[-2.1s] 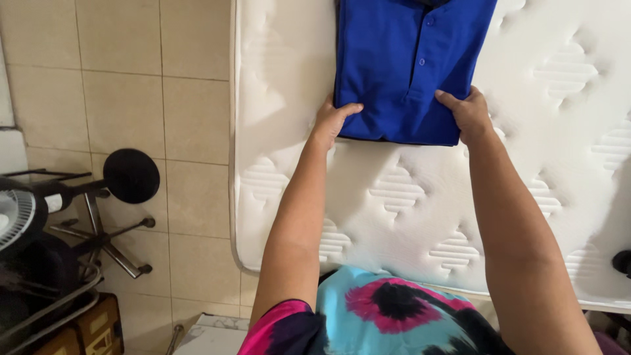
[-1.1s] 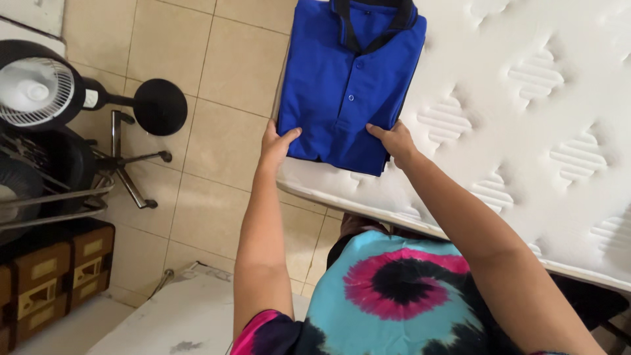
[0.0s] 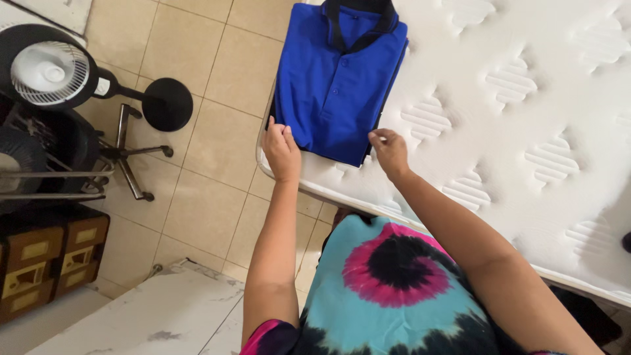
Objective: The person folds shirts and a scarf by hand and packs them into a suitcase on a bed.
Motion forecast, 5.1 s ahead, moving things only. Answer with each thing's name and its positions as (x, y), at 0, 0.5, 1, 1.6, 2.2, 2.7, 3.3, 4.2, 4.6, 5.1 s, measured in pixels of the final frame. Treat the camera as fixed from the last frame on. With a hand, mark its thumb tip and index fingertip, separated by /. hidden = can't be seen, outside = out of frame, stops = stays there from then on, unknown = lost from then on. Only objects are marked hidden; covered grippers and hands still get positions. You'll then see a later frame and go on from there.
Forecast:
blue polo shirt with black collar: (337, 81) (348, 80) (399, 84) (471, 158) (470, 163) outside (537, 108) (508, 134) (523, 137) (531, 120)
left hand: (287, 126)/(285, 129) (305, 114)/(305, 119) (400, 158)/(391, 159) (479, 164)/(477, 150) (434, 137)/(446, 120) outside (424, 157)/(432, 153) (385, 177)/(392, 176) (400, 181)/(405, 177) (433, 163)/(434, 147)
right hand: (370, 136)/(371, 136) (373, 128)/(376, 128) (477, 78)/(474, 78) (505, 169)/(503, 148) (592, 162)/(588, 152) outside (592, 200)/(609, 184) (563, 231)/(566, 220) (565, 239)/(574, 230) (589, 203)/(607, 183)

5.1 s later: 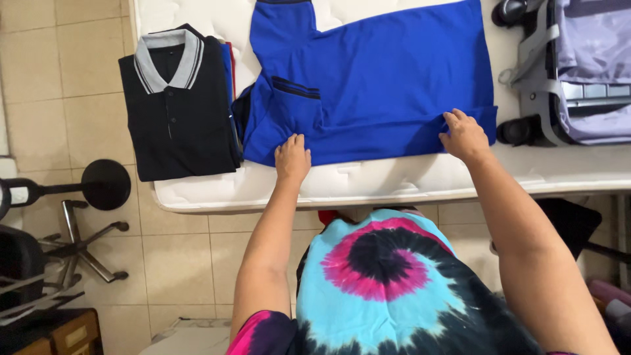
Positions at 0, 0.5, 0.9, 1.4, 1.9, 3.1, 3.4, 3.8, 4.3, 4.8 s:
blue polo shirt with black collar: (370, 89) (355, 82) (355, 82) (359, 99) (350, 43) (349, 57) (355, 82) (355, 93) (354, 96) (363, 98)
left hand: (307, 151)/(301, 138) (285, 83)/(279, 78) (262, 61)/(248, 51) (272, 52)/(272, 49) outside (239, 133)/(244, 119) (241, 169)/(246, 161) (246, 181)/(250, 176) (265, 187)/(254, 174) (274, 190)/(272, 200)
right hand: (442, 135)/(445, 114) (432, 69)/(435, 62) (413, 38)/(415, 26) (413, 37)/(419, 29) outside (437, 106)/(436, 107) (443, 137)/(444, 137) (451, 154)/(448, 152) (437, 166)/(442, 159) (439, 159)/(451, 151)

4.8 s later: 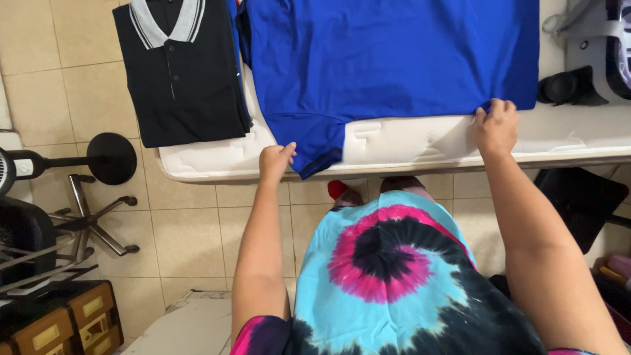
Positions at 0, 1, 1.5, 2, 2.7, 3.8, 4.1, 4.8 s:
blue polo shirt with black collar: (392, 44) (392, 33) (392, 33) (392, 33) (392, 33) (405, 20) (399, 8) (396, 5)
left hand: (294, 146)/(292, 158) (346, 124)/(335, 93) (357, 89)/(339, 65) (380, 72)/(361, 40) (277, 44)/(253, 39) (245, 14)/(259, 17) (242, 5)/(235, 9) (328, 58)/(310, 35)
right hand: (481, 111)/(495, 102) (400, 114)/(415, 83) (462, 72)/(501, 43) (429, 49)/(442, 15) (404, 48)/(419, 15) (408, 58)/(426, 24) (407, 57)/(424, 23) (424, 48)/(447, 16)

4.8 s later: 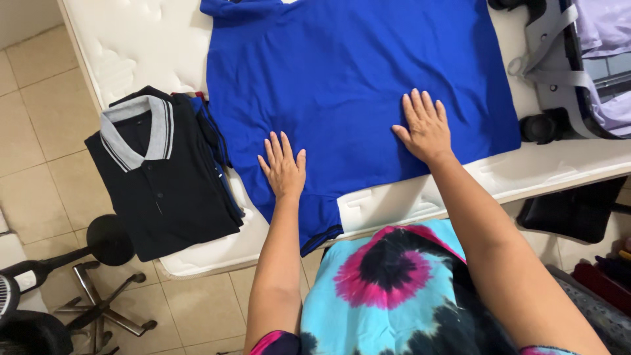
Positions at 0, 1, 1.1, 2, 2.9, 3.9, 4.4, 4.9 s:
blue polo shirt with black collar: (357, 94) (381, 90) (384, 94) (390, 84) (372, 105) (377, 120) (376, 117) (379, 112)
left hand: (303, 151)/(281, 134) (309, 219)/(292, 223) (311, 221)/(302, 223) (285, 167)/(276, 154) (283, 199)/(284, 200) (307, 173)/(307, 180) (313, 168)/(294, 154) (314, 198)/(290, 183)
right hand: (393, 128)/(407, 96) (513, 136)/(516, 143) (515, 140)/(518, 145) (540, 92)/(539, 93) (496, 139)/(496, 146) (486, 149)/(488, 142) (471, 161)/(490, 130) (467, 164)/(485, 144)

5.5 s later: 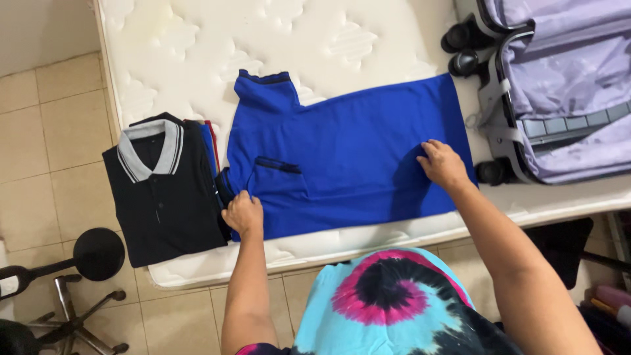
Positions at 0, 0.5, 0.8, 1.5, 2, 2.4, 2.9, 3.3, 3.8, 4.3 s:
blue polo shirt with black collar: (347, 160) (347, 160) (346, 168) (352, 176) (353, 173) (360, 169) (351, 178) (389, 165) (341, 176) (323, 181)
left hand: (252, 199)/(247, 199) (258, 124)/(245, 114) (255, 103)/(238, 101) (259, 184)/(260, 184) (262, 203)/(266, 195) (298, 182)/(283, 166) (336, 192)/(323, 163) (374, 190)/(360, 158) (293, 167)/(312, 156) (290, 192)/(286, 178)
right hand: (420, 157)/(424, 142) (418, 101)/(416, 79) (413, 104)/(409, 80) (439, 129)/(443, 123) (451, 142)/(449, 140) (451, 143)/(475, 135) (447, 140)/(462, 142) (509, 105)/(518, 107) (328, 169)/(334, 149) (352, 209)/(352, 183)

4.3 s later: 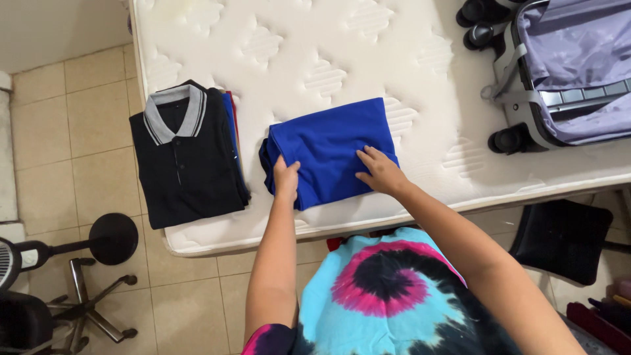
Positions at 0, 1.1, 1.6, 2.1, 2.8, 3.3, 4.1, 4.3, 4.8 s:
blue polo shirt with black collar: (330, 153) (314, 157) (327, 161) (396, 63) (369, 122) (368, 127) (365, 128) (365, 128) (360, 166)
left hand: (299, 162)/(294, 149) (331, 118)/(331, 112) (350, 99)/(344, 91) (307, 71)/(306, 60) (326, 172)/(320, 172) (320, 149)/(317, 150) (322, 138)/(315, 138) (326, 139)/(308, 136) (325, 172)/(320, 165)
right hand: (359, 176)/(359, 151) (368, 185)/(382, 183) (392, 181)/(398, 174) (478, 101)/(487, 102) (409, 164)/(417, 165) (406, 152)/(418, 154) (403, 136)/(419, 138) (398, 139)/(419, 141) (387, 179)/(390, 176)

